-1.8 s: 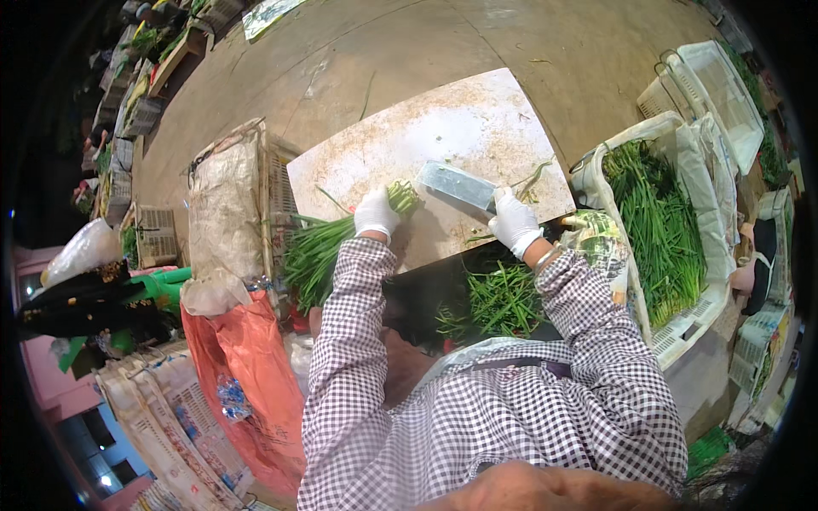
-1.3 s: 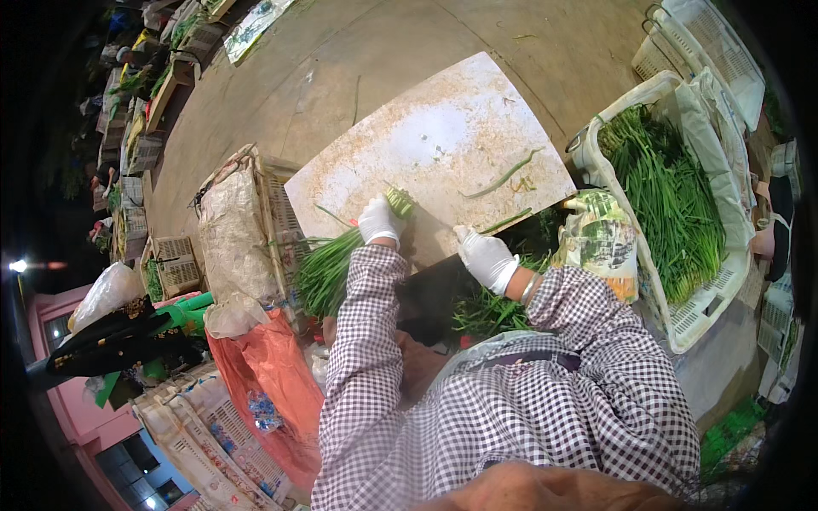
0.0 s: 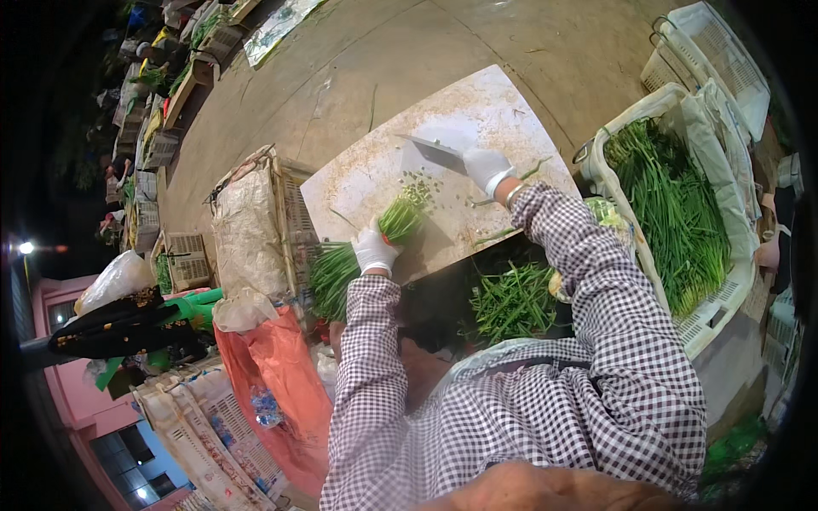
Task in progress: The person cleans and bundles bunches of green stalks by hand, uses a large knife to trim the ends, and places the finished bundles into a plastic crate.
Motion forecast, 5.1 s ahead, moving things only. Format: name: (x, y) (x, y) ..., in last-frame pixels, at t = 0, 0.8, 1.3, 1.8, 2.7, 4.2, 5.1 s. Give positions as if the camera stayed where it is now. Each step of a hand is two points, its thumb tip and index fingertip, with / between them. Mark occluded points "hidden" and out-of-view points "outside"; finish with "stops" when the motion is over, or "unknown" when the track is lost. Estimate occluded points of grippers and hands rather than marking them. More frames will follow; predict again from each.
cleaver with black handle: (446, 157) (440, 203) (464, 198) stops
green stalk bundle with red band: (366, 249) (372, 375) (345, 448) (473, 473) (467, 488) hidden hidden
left hand: (402, 247)/(377, 219) (366, 350)/(334, 329) (374, 442)/(351, 412) (472, 477)/(474, 465) (458, 406)/(455, 399) (472, 293)/(475, 275) (503, 260)/(509, 242)
right hand: (467, 159)/(467, 156) (475, 218)/(452, 196) (400, 395)/(350, 392) (410, 417)/(393, 422) (539, 209)/(527, 204) (605, 164)/(628, 134) (628, 160)/(640, 139)

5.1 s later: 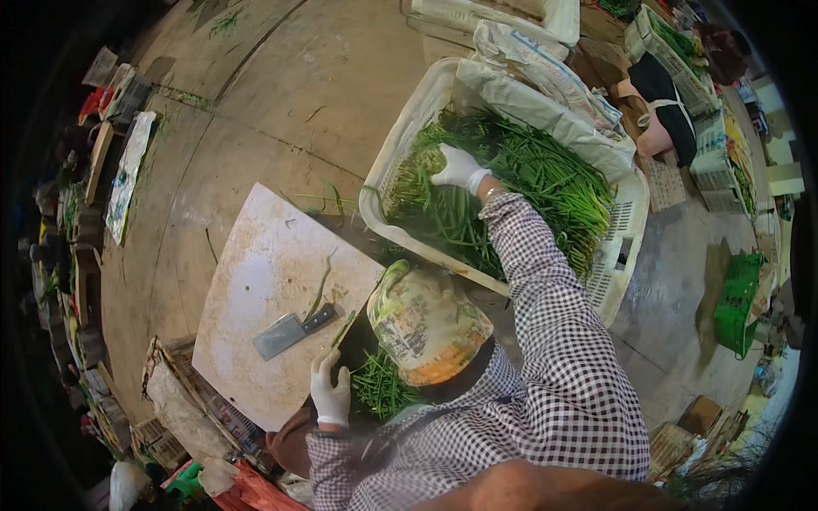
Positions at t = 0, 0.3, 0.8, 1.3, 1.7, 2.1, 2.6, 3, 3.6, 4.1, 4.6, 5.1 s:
untied bunch of green stalks: (458, 204) (463, 206) (475, 205) (475, 209) (480, 201) (494, 196) (557, 179) (555, 181) (304, 393) (264, 374) (274, 356) (248, 395)
left hand: (343, 369)/(337, 353) (388, 273)/(382, 246) (452, 193)/(443, 176) (442, 184)/(449, 178) (435, 194)/(437, 179) (450, 216)/(452, 183) (444, 212)/(444, 183) (496, 261)/(507, 253) (299, 408)/(309, 383) (272, 372)/(271, 369) (253, 368)/(259, 376) (245, 394)/(242, 386)
right hand: (430, 181)/(437, 146) (445, 174)/(437, 153) (462, 188)/(451, 159) (449, 190)/(444, 165) (460, 183)/(457, 164) (500, 200)/(498, 178) (624, 167)/(632, 135) (608, 143)/(622, 107) (390, 465)/(383, 463) (322, 394)/(304, 402) (262, 342)/(274, 319) (263, 405)/(248, 391)

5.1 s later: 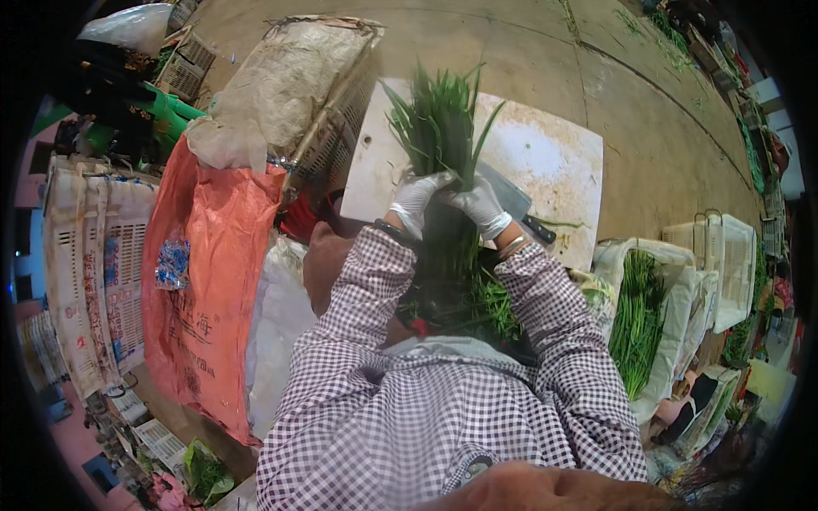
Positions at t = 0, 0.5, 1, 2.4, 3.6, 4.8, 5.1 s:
untied bunch of green stalks: (444, 172) (470, 137) (464, 132) (496, 223) (605, 241) (654, 226) (619, 219)
left hand: (447, 169)/(451, 163) (482, 171)/(478, 131) (483, 133)/(482, 108) (440, 175)/(440, 183) (491, 259)/(509, 248) (477, 296)/(473, 281) (520, 283)/(533, 255)
right hand: (440, 194)/(441, 170) (464, 160)/(463, 133) (441, 118)/(443, 91) (541, 205)/(528, 181) (716, 199)/(700, 194) (747, 192)/(737, 191) (710, 176)/(697, 173)

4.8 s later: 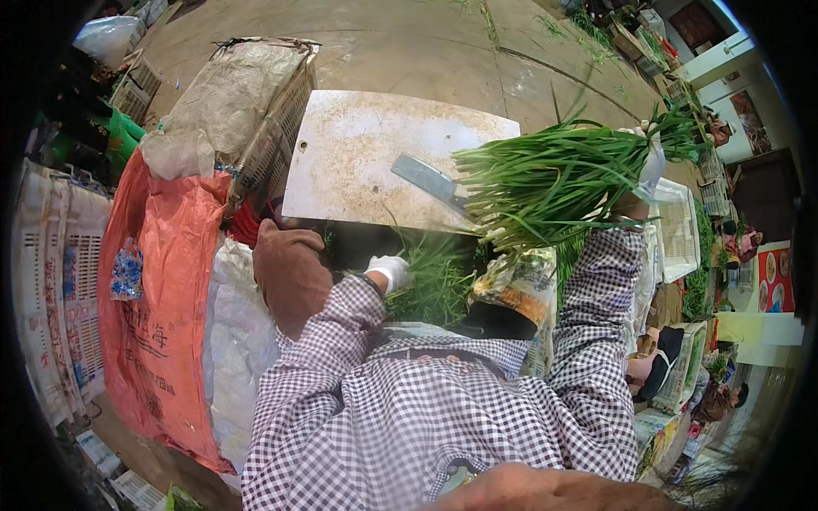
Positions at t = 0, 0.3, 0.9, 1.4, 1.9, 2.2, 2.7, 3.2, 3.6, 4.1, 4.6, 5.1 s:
untied bunch of green stalks: (569, 176) (537, 179) (542, 188) (535, 188) (538, 192) (552, 181) (548, 187) (555, 202) (552, 203) (572, 196) (553, 192) (546, 190)
left hand: (417, 276)/(411, 264) (453, 248)/(462, 225) (445, 235)/(469, 229) (469, 233)/(471, 223) (458, 249)/(465, 242) (425, 267)/(430, 266) (454, 240)/(460, 233) (471, 233)/(486, 229) (490, 231)/(499, 228) (451, 266)/(450, 259) (483, 239)/(500, 230) (477, 223)/(485, 218)
right hand: (651, 126)/(641, 127) (614, 124)/(601, 125) (614, 146)/(604, 146) (607, 139)/(591, 137) (612, 137)/(597, 132) (638, 134)/(623, 131) (623, 130)/(608, 129) (632, 152)/(622, 153) (632, 154)/(624, 152) (659, 149)/(650, 150) (625, 151)/(617, 149) (622, 145)/(611, 145)

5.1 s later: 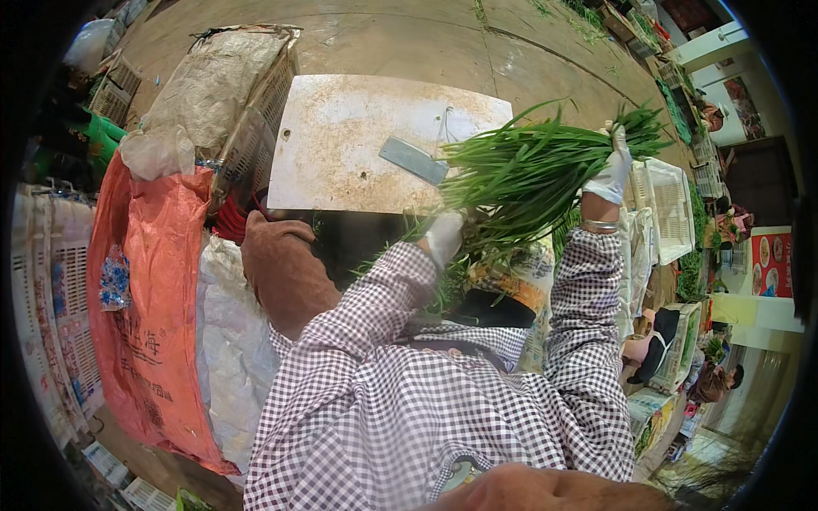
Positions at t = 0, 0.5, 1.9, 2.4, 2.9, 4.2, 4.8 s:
untied bunch of green stalks: (543, 172) (556, 170) (551, 164) (558, 165) (538, 201) (552, 205) (550, 215)
left hand: (472, 208)/(480, 202) (465, 216)/(481, 217) (479, 241)/(493, 230) (437, 249)/(441, 253) (444, 190)/(475, 202) (450, 204)/(474, 208) (461, 226)/(474, 215)
right hand: (622, 128)/(611, 127) (636, 131)/(627, 128) (640, 126)/(627, 121) (647, 132)/(639, 128) (634, 149)/(626, 147) (658, 160)/(653, 168) (646, 165)/(637, 166)

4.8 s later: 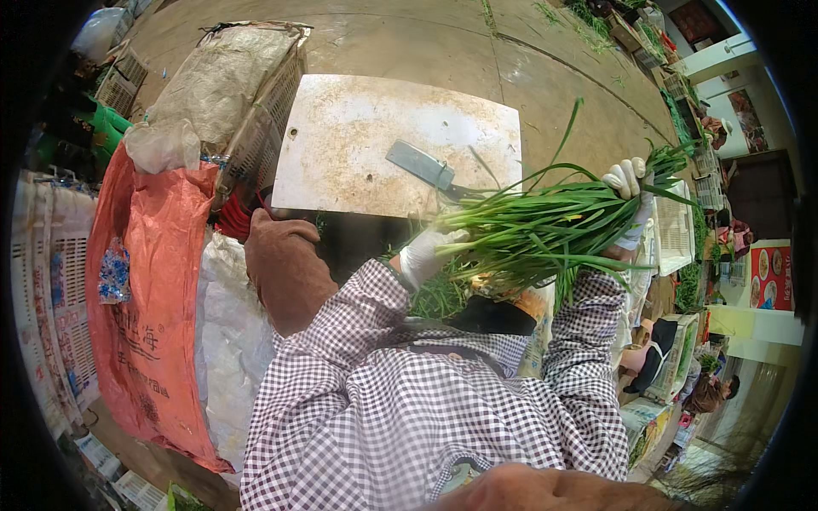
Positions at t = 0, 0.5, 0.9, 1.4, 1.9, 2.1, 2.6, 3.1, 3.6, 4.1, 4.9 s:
untied bunch of green stalks: (556, 224) (562, 216) (549, 216) (565, 212) (561, 206) (555, 204) (558, 200) (558, 191) (547, 174) (517, 147) (363, 199)
left hand: (467, 232)/(480, 221) (438, 248)/(442, 248) (468, 236)/(474, 233) (457, 257)/(461, 230) (453, 248)/(459, 237) (465, 239)/(473, 234) (461, 244)/(464, 228) (425, 269)/(425, 264) (454, 276)/(448, 268) (457, 235)/(450, 219) (326, 135)/(334, 136)
right hand: (653, 176)/(644, 177) (661, 173)/(654, 176) (642, 165)/(630, 166) (657, 169)/(647, 168) (650, 160)/(641, 157) (635, 156)/(628, 155) (642, 151)/(634, 149) (643, 144)/(634, 145) (621, 128)/(609, 127) (568, 97)/(558, 100) (425, 164)/(432, 126)

